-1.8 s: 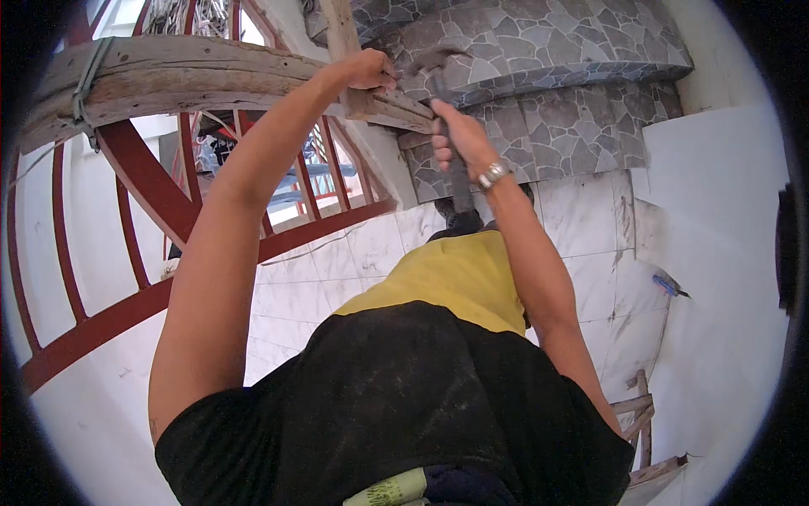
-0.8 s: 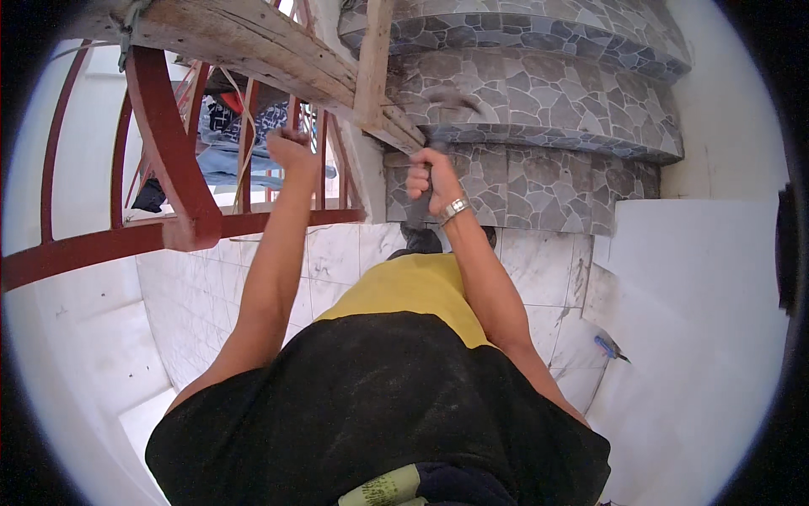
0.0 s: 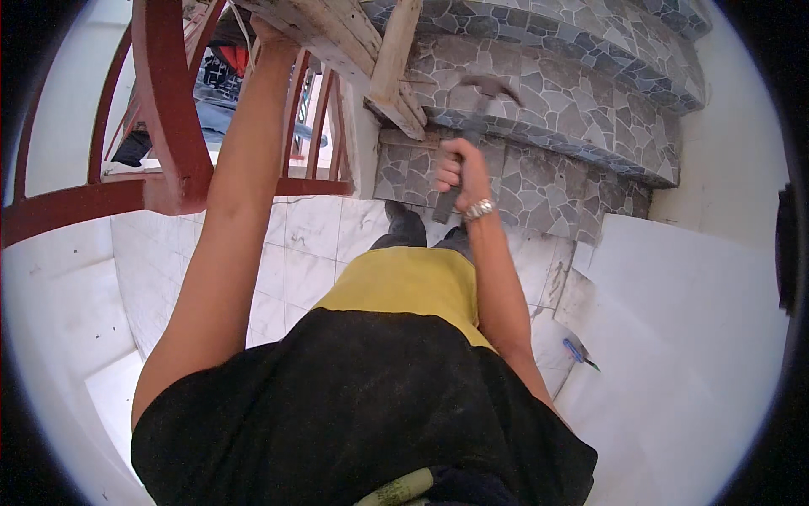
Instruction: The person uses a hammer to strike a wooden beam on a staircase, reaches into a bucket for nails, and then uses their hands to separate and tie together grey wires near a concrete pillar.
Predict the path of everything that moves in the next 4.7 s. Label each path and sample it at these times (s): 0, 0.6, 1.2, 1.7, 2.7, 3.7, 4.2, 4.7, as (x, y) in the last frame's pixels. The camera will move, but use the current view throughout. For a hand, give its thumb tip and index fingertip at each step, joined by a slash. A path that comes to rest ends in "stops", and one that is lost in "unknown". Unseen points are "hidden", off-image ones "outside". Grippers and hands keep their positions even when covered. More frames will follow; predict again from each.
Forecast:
claw hammer with dark grey handle: (468, 139) (451, 140) (479, 149) (500, 152) (428, 145) (471, 160) (434, 148) (452, 148)
left hand: outside (300, 8)/outside (297, 7)/outside (304, 10)/outside (305, 14)/(314, 5) (308, 14)/(315, 6) (315, 12)/(321, 5) (314, 10)/(320, 3)
right hand: (453, 139)/(462, 156) (437, 141)/(448, 157) (456, 159)/(454, 173) (483, 148)/(491, 167) (422, 146)/(436, 161) (460, 150)/(471, 169) (448, 153)/(461, 170) (477, 138)/(474, 150)

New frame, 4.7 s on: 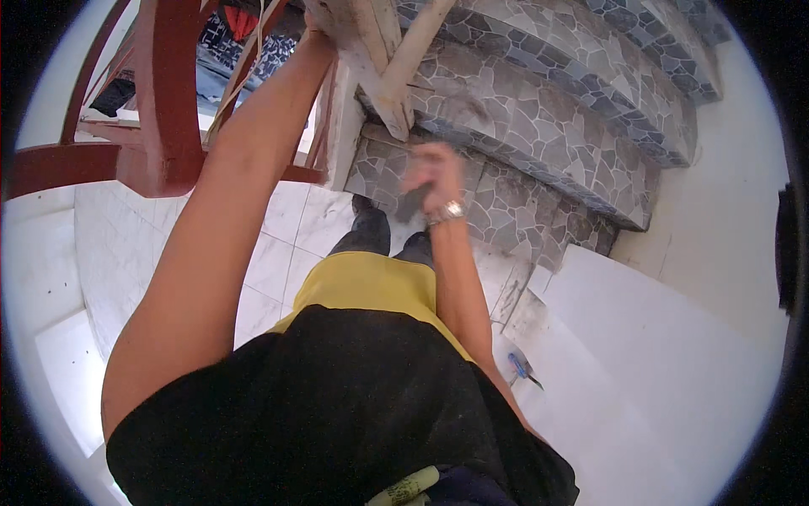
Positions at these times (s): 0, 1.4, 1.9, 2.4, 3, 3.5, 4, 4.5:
claw hammer with dark grey handle: (442, 164) (525, 197) (469, 159) (421, 147) (422, 159) (398, 167) (553, 211) (441, 161)
left hand: outside (340, 3)/outside (348, 2)/outside (346, 2)/outside (345, 5)/(349, 2) (359, 0)/outside outside outside
right hand: (469, 160)/(464, 170) (518, 183)/(520, 204) (458, 159)/(466, 175) (413, 159)/(421, 171) (408, 165)/(414, 179) (420, 148)/(423, 156) (551, 182)/(536, 187) (422, 145)/(426, 161)

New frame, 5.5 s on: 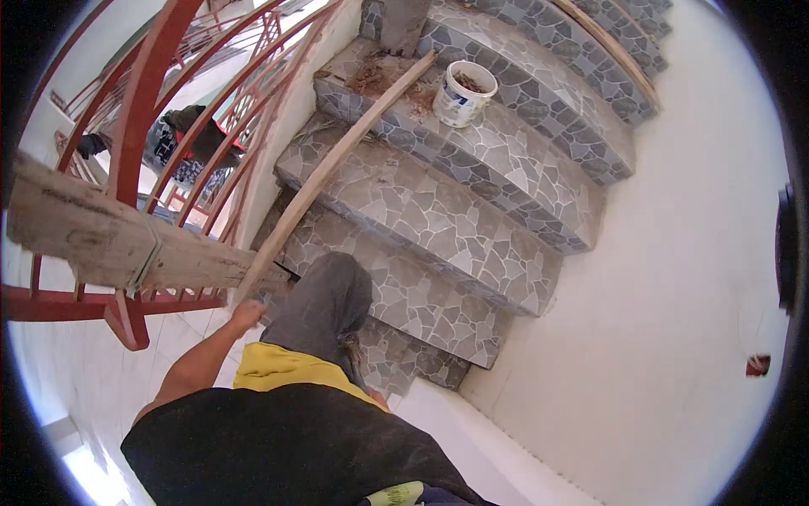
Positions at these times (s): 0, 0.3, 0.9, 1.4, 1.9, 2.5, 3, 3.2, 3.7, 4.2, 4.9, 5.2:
claw hammer with dark grey handle: hidden hidden (458, 270) (537, 189) (495, 94) (377, 101) (351, 147) (341, 146) (353, 127) (420, 72) outside outside
white plastic bucket of nails: (464, 94) (464, 94) (464, 94) (464, 94) (464, 94) (470, 109) (464, 99) (489, 49) (471, 5) stops
left hand: (265, 309)/(264, 313) (339, 284)/(337, 282) (375, 263)/(364, 268) (456, 234)/(442, 248) (458, 90)/(461, 112) (372, 84)/(366, 81) (333, 126)/(327, 126) (326, 127)/(320, 127) (339, 106)/(333, 107) (411, 58)/(411, 57) (394, 95)/(382, 90) (383, 112)/(367, 105)
right hand: (358, 391)/(358, 389) (389, 381)/(394, 383) (490, 278)/(488, 265) (573, 201)/(562, 200) (515, 100)/(519, 100) (472, 84)/(460, 74) (469, 66)/(465, 66) (490, 15)/(479, 11) outside (480, 7)/(465, 0) outside outside

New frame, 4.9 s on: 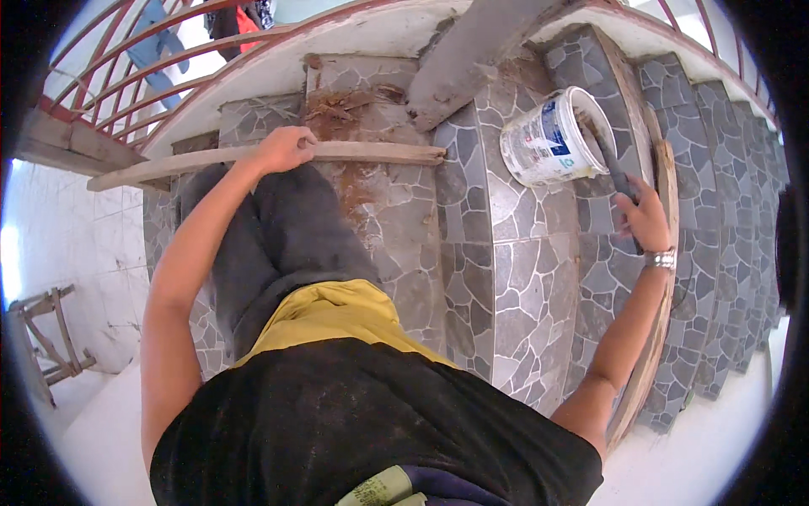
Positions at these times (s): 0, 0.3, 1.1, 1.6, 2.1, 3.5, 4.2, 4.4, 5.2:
left hand: (312, 153)/(314, 136) (293, 159)/(298, 135) (313, 161)/(318, 145) (315, 159)/(320, 144) (310, 155)/(323, 141) (382, 2)/(391, 6) (371, 32)/(379, 37) (402, 42)/(412, 43) (417, 58)/(426, 68)
right hand: (620, 192)/(627, 169) (627, 177)/(626, 156) (523, 50)/(506, 48) (501, 30)/(485, 28) (398, 156)/(391, 170) (472, 204)/(477, 181) (479, 207)/(481, 183) stops

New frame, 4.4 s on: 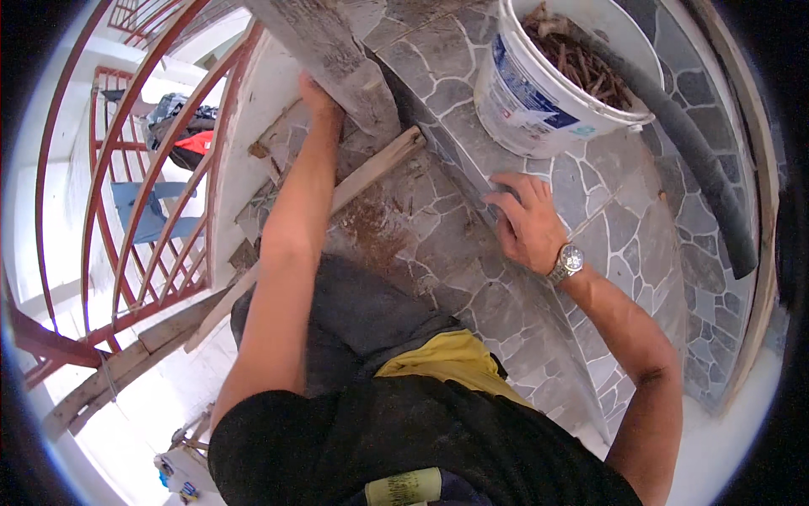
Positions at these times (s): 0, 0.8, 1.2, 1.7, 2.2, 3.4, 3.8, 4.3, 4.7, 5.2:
bundle of grey wire: hidden hidden hidden hidden hidden (237, 174) (247, 205) (275, 212) (314, 244) (297, 251)
left hand: (300, 67)/(312, 55) (328, 68)/(351, 63) (318, 93)/(321, 85) (163, 235)/(167, 223) (153, 323)/(154, 317) (205, 184)/(224, 164) (220, 209)/(232, 195) (274, 218)/(275, 207) (312, 233)/(307, 213) (278, 246)/(277, 212)
right hand: (505, 217)/(489, 193) (509, 210)/(492, 193) (505, 203)/(490, 187) (284, 215)/(286, 206) (295, 180)/(296, 169) (222, 166)/(238, 145) (229, 196)/(239, 177) (276, 228)/(283, 213) (315, 229)/(324, 218) (302, 239)/(300, 216)

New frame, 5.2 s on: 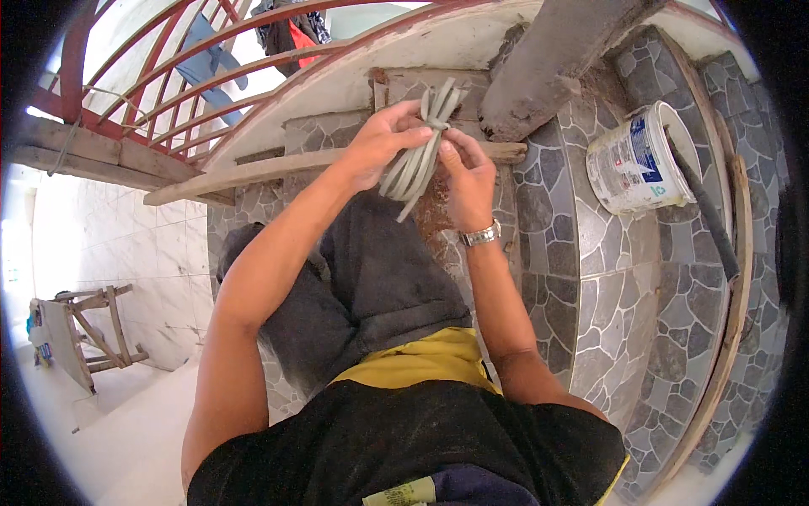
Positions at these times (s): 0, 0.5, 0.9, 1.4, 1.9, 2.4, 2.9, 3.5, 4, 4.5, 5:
bundle of grey wire: (423, 149) (435, 109) (427, 124) (418, 149) (424, 116) (376, 119) (391, 133) (409, 132) (401, 118) (408, 102) (392, 94)
left hand: (430, 127)/(435, 110) (428, 101)/(435, 90) (414, 107)/(415, 94) (395, 110)/(391, 96) (393, 92)/(389, 84) (371, 90)/(402, 98) (386, 95)/(408, 98) (405, 110)/(422, 93) (412, 102)/(405, 85) (386, 105)/(395, 71) (395, 106)/(382, 82)
right hand: (443, 142)/(443, 130) (438, 121)/(453, 104) (430, 116)/(433, 105) (427, 121)/(404, 120) (415, 128)/(437, 93) (432, 113)/(432, 96) (431, 92)/(434, 82) (431, 92)/(434, 96) (409, 91)/(415, 88) (447, 127)/(451, 140) (397, 102)/(406, 93)

